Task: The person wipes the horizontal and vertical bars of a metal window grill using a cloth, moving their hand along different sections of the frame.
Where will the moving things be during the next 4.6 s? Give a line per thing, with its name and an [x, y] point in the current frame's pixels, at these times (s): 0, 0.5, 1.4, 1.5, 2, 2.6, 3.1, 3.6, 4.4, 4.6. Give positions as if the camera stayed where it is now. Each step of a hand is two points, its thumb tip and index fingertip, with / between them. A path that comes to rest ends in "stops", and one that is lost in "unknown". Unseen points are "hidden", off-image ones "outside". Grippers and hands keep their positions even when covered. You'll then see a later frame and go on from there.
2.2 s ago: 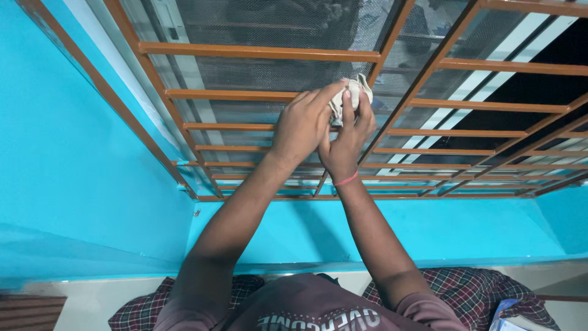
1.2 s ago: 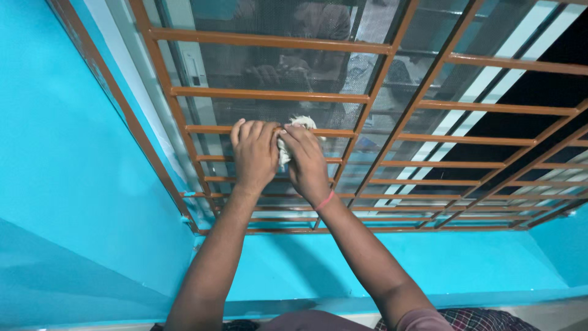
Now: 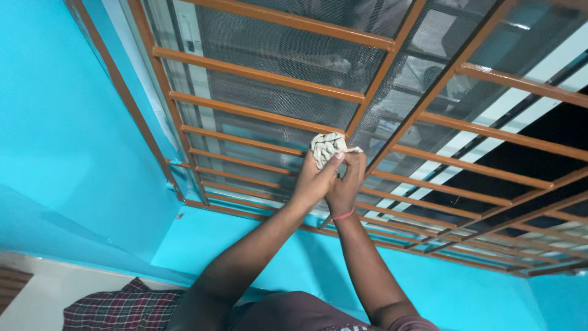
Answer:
crumpled white cloth: [329, 149] [300, 141] [208, 117] [206, 117] [175, 114] [198, 129] [205, 131] [246, 145] [267, 155] [279, 160]
left hand: [338, 155]/[335, 139] [280, 136]/[295, 128] [201, 113]/[203, 107] [195, 115]/[193, 106] [185, 117]/[162, 111] [203, 144]/[200, 130] [202, 146]/[203, 129] [242, 162]/[253, 133] [257, 168]/[265, 139] [272, 172]/[281, 144]
right hand: [329, 158]/[340, 153] [324, 162]/[336, 153] [320, 150]/[324, 146] [311, 148]/[314, 147] [288, 154]/[291, 154] [274, 164]/[283, 151] [272, 166]/[280, 149] [270, 167]/[281, 149] [274, 177]/[297, 147] [283, 182]/[303, 151]

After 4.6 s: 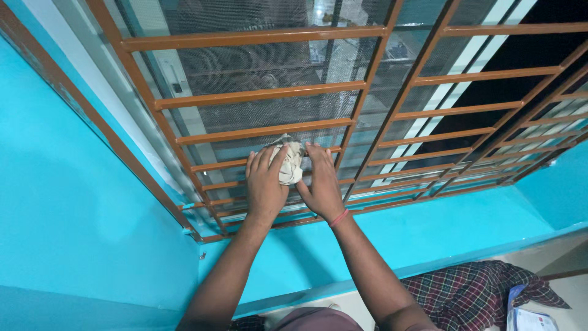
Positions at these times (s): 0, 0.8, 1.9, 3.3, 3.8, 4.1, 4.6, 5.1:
crumpled white cloth: [288, 161] [343, 165] [324, 175] [304, 175] [256, 179] [273, 179] [254, 179] [248, 184]
left hand: [285, 174]/[285, 145] [345, 162]/[346, 147] [325, 178]/[326, 155] [289, 187]/[292, 174] [248, 187]/[244, 172] [250, 187]/[244, 170] [251, 189]/[241, 169] [255, 192]/[249, 167]
right hand: [298, 180]/[308, 144] [349, 178]/[348, 149] [329, 194]/[328, 162] [298, 193]/[308, 166] [262, 193]/[258, 172] [285, 190]/[274, 170] [267, 191]/[254, 168] [251, 193]/[255, 165]

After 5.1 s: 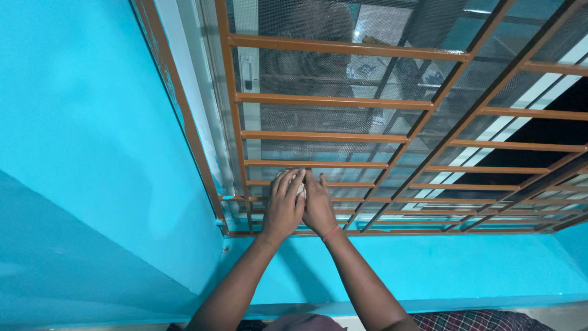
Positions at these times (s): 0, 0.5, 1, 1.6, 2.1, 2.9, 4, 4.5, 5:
crumpled white cloth: [296, 187] [275, 187] [259, 187] [272, 187] [370, 188] [377, 197] [368, 205] [331, 202] [371, 189]
left hand: [302, 195]/[302, 171] [279, 202]/[286, 184] [256, 201]/[260, 176] [270, 203]/[272, 174] [364, 207]/[376, 185] [367, 201]/[367, 192] [383, 214]/[376, 201] [335, 208]/[329, 192] [358, 193]/[360, 188]
right hand: [295, 195]/[304, 170] [314, 206]/[319, 177] [312, 201]/[318, 176] [312, 204]/[319, 176] [379, 208]/[386, 194] [394, 199]/[400, 186] [387, 210]/[386, 197] [369, 207]/[371, 190] [383, 207]/[388, 201]

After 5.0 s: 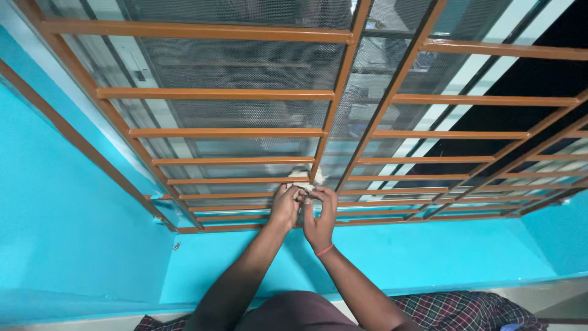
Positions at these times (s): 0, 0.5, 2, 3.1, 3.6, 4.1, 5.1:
crumpled white cloth: [304, 181] [275, 188] [182, 195] [254, 195] [281, 200] [292, 204] [304, 199]
left hand: [298, 185]/[300, 180] [268, 187]/[270, 185] [183, 213]/[177, 203] [245, 226]/[234, 202] [246, 228]/[235, 202] [288, 214]/[289, 202] [307, 206]/[303, 199]
right hand: [308, 200]/[312, 193] [294, 195]/[301, 185] [189, 202]/[193, 192] [256, 200]/[263, 189] [284, 204]/[291, 192] [290, 221]/[294, 211] [315, 183]/[321, 169]

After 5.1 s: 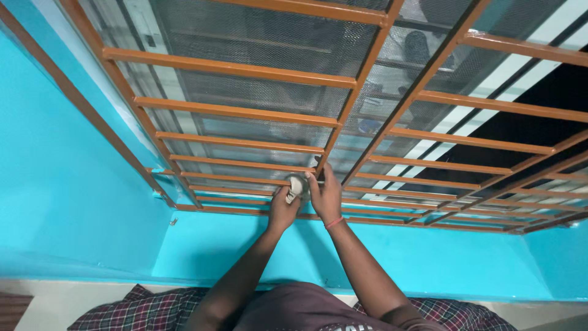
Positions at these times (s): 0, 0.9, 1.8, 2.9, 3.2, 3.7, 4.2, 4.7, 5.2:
crumpled white cloth: [296, 188] [296, 188] [295, 199] [249, 192] [225, 194] [229, 195] [237, 194] [208, 189] [204, 194]
left hand: [298, 196]/[295, 189] [304, 201]/[295, 189] [298, 206]/[299, 190] [244, 196]/[243, 183] [248, 201]/[247, 184] [234, 192]/[228, 178] [233, 199]/[242, 185] [220, 200]/[226, 181] [222, 200]/[229, 185]

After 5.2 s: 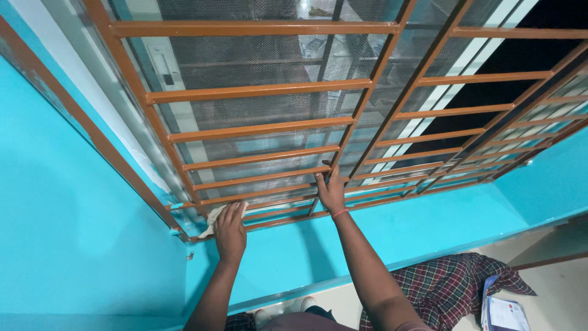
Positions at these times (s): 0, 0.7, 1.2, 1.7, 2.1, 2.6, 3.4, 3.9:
crumpled white cloth: [221, 217] [232, 210] [241, 214] [274, 207] [172, 163] [130, 152] [92, 12] [111, 34]
left hand: [239, 219]/[242, 202] [234, 216]/[230, 202] [242, 215]/[241, 201] [269, 219]/[277, 204] [182, 178]/[171, 163] [146, 166]/[133, 159] [88, 19]/outside [110, 51]/[83, 10]
right hand: [316, 171]/[325, 161] [289, 205]/[291, 189] [285, 223]/[287, 199] stops

